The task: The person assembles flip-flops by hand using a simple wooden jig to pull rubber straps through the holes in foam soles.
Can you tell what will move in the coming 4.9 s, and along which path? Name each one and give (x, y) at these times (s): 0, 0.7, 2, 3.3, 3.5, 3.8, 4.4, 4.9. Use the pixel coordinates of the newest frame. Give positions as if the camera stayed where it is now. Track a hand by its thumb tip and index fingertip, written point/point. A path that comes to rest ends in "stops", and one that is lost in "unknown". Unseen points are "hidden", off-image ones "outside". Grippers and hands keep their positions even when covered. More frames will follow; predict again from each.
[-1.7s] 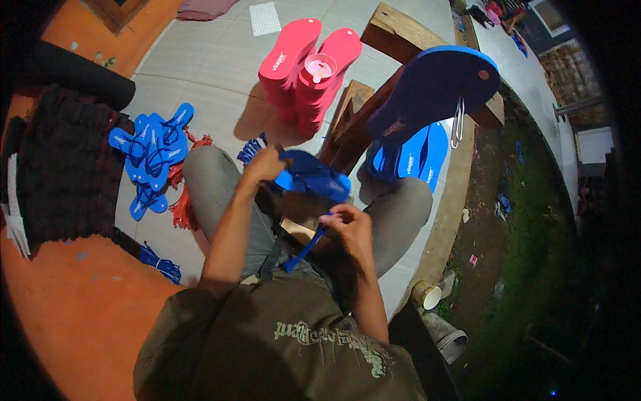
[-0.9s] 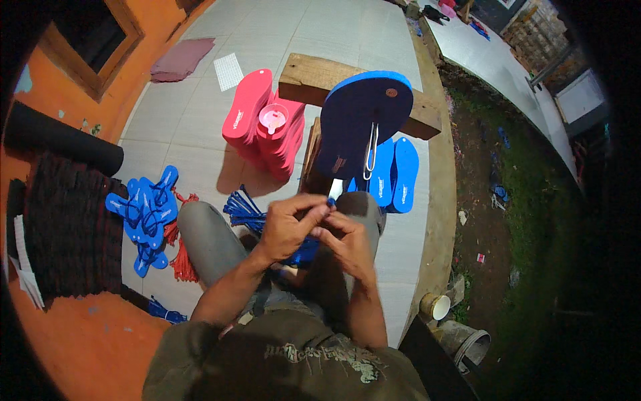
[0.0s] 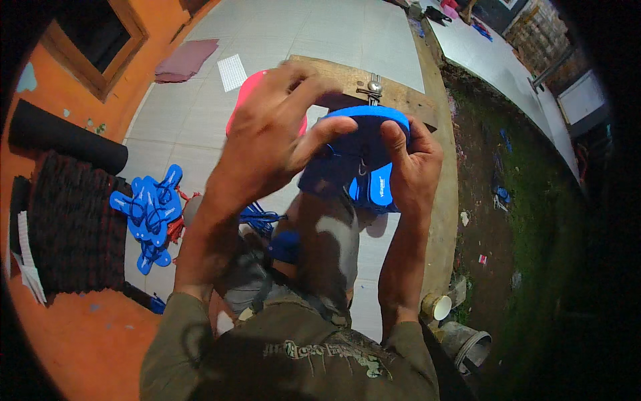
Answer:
blue foam flip-flop sole: (356, 145) (338, 206) (344, 224) (350, 208) (378, 155) (363, 116) stops
blue rubber strap: (335, 158) hidden hidden hidden hidden (319, 215) (328, 202) (331, 230)
left hand: (345, 132)/(334, 98) (335, 204)/(326, 184) (334, 223)/(346, 200) (343, 201)/(351, 178) (361, 167)/(343, 126) (323, 154)/(305, 144) (281, 231)/(283, 218) (344, 223)/(351, 206)
right hand: (383, 123)/(379, 127) (330, 212)/(348, 191) (355, 213)/(361, 194) (369, 200)/(371, 186) (380, 152)/(390, 156) (332, 181)/(339, 177) (366, 254)/(363, 243) (337, 243)/(370, 214)

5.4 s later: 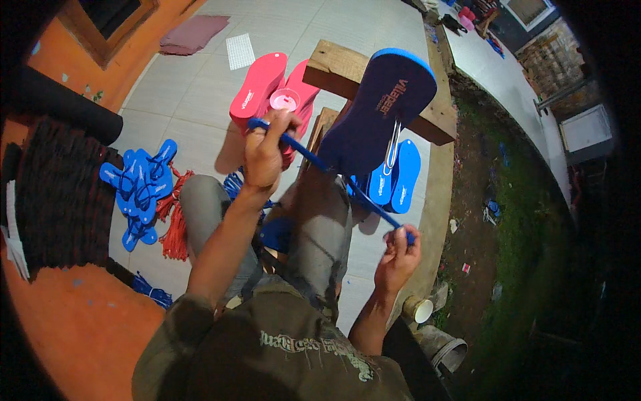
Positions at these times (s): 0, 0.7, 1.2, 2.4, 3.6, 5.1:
blue foam flip-flop sole: (381, 110) (382, 112) (378, 113) (370, 210) (411, 127) (403, 164)
blue rubber strap: (335, 172) (347, 174) (345, 174) (301, 215) (369, 110) (378, 174)
left hand: (279, 112)/(296, 124) (420, 72)/(392, 72) (412, 74)/(390, 73) (341, 215)/(345, 188) (387, 108)/(381, 94) (386, 146)/(365, 137)
right hand: (403, 228)/(404, 222) (406, 189)/(386, 179) (392, 179)/(374, 180) (358, 222)/(383, 204) (411, 119)/(437, 109) (400, 161)/(416, 135)

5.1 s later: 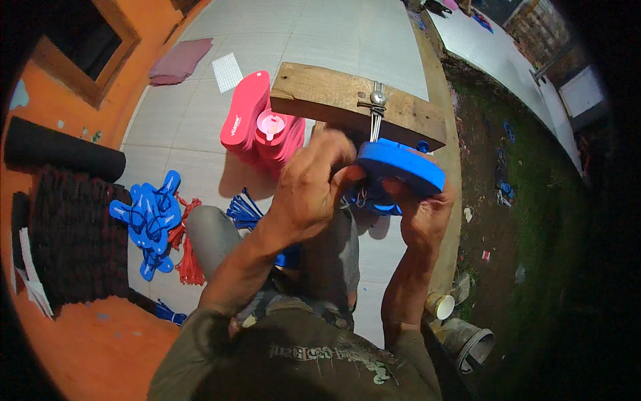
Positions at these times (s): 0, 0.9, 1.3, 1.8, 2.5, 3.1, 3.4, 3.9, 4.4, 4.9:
blue flip-flop with strap: (287, 258) hidden hidden hidden hidden hidden (304, 252) (313, 286) (290, 291) (147, 220)
blue foam flip-flop sole: (396, 172) (306, 266) (305, 266) (291, 277) (246, 282) (230, 240) (199, 233) (269, 236) (307, 283) (130, 210)
blue rubber strap: (361, 195) (310, 231) (297, 240) (300, 262) (266, 279) (182, 258) (190, 244) (268, 241) (308, 284) (129, 219)
left hand: (364, 165)/(345, 156) (319, 232)/(312, 213) (319, 263)/(314, 255) (271, 264)/(272, 256) (218, 246)/(227, 235) (164, 240)/(173, 227) (136, 239)/(147, 225) (231, 185)/(240, 185) (303, 248)/(305, 242) (126, 237)/(129, 231)
right hand: (382, 178)/(397, 147) (337, 239)/(341, 225) (327, 243)/(328, 235) (361, 233)/(357, 218) (317, 259)/(298, 242) (303, 202)/(299, 203) (283, 243)/(282, 230) (350, 249)/(358, 238) (324, 274)/(331, 263) (370, 184)/(393, 173)

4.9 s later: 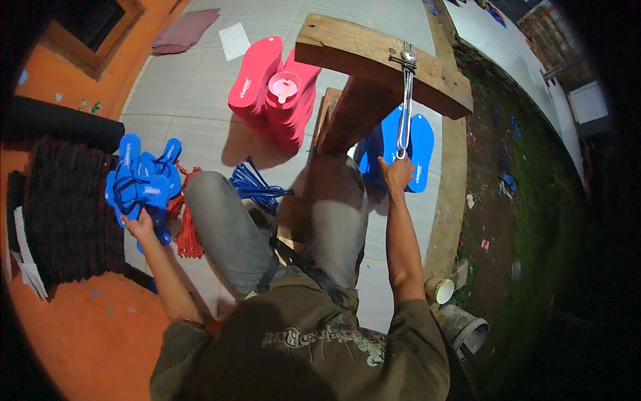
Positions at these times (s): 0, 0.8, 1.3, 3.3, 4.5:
blue foam flip-flop sole: (398, 135) (367, 185) (399, 108) (365, 88) (365, 88)
blue foam flip-flop sole: hidden (362, 220) (381, 202) (397, 158) (403, 106)
left hand: (123, 207)/(126, 200) (350, 212)/(354, 191) (370, 195)/(379, 177) (381, 134)/(360, 101) (289, 196)/(290, 181)
right hand: (381, 161)/(404, 152) (371, 212)/(376, 193) (403, 198)/(417, 188) (410, 142)/(456, 124) (305, 191)/(306, 187)

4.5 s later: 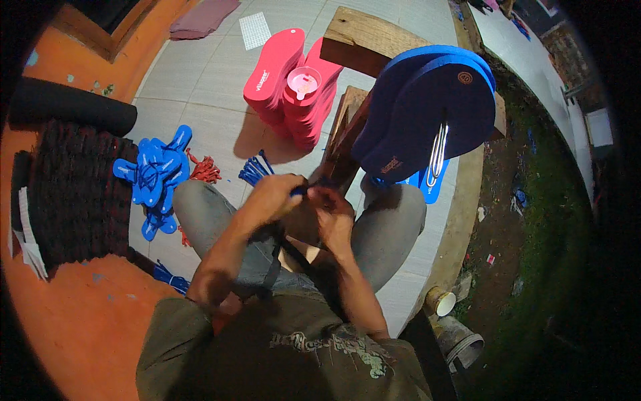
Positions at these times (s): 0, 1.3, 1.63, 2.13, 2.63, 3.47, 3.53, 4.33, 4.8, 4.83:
blue foam flip-flop sole: (433, 118) (433, 118) (433, 118) (433, 118) (433, 118) (433, 118) (433, 118) (433, 118) (418, 124) (416, 123)
blue rubber strap: (303, 189) (325, 239) (320, 200) (319, 221) (325, 214) (333, 221) (334, 218) (427, 181) (428, 192) (428, 192)
left hand: (299, 198)/(302, 182) (316, 198)/(309, 199) (321, 217)/(311, 223) (312, 201)/(313, 213) (316, 195)/(327, 205) (330, 238)/(319, 236) (330, 239)/(321, 232) (328, 225)/(317, 191) (326, 199)/(321, 179) (327, 189)/(323, 171)
right hand: (317, 195)/(318, 191) (365, 195)/(343, 189) (328, 189)/(327, 180) (338, 202)/(333, 202) (347, 197)/(336, 195) (348, 196)/(344, 187) (351, 197)/(346, 187) (432, 175)/(429, 179) (445, 122)/(455, 119) (438, 119)/(449, 116)

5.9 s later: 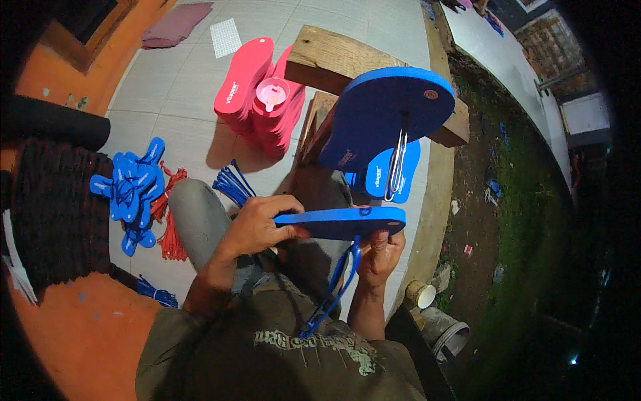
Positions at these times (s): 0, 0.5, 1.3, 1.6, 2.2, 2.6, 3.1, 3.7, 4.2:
blue foam flip-flop sole: (340, 223) (307, 201) (371, 235) (389, 105) (375, 117) (375, 117) (393, 103) (398, 111) (398, 111)
blue rubber strap: (339, 281) (302, 270) (298, 258) (296, 252) (319, 197) (325, 185) (364, 195) (356, 197) (354, 193)
left hand: (307, 235)/(300, 218) (305, 239)/(289, 176) (356, 224)/(364, 197) (392, 122)/(343, 62) (293, 224)/(294, 212) (215, 168)/(241, 161) (381, 87)/(372, 61) (433, 121)/(408, 98) (423, 105)/(404, 90)
right hand: (379, 234)/(372, 208) (340, 229)/(352, 215) (379, 219)/(395, 202) (403, 136)/(402, 159) (331, 240)/(332, 227) (417, 218)/(406, 209) (385, 162)/(377, 157) (386, 196)/(371, 190) (394, 211)/(376, 195)

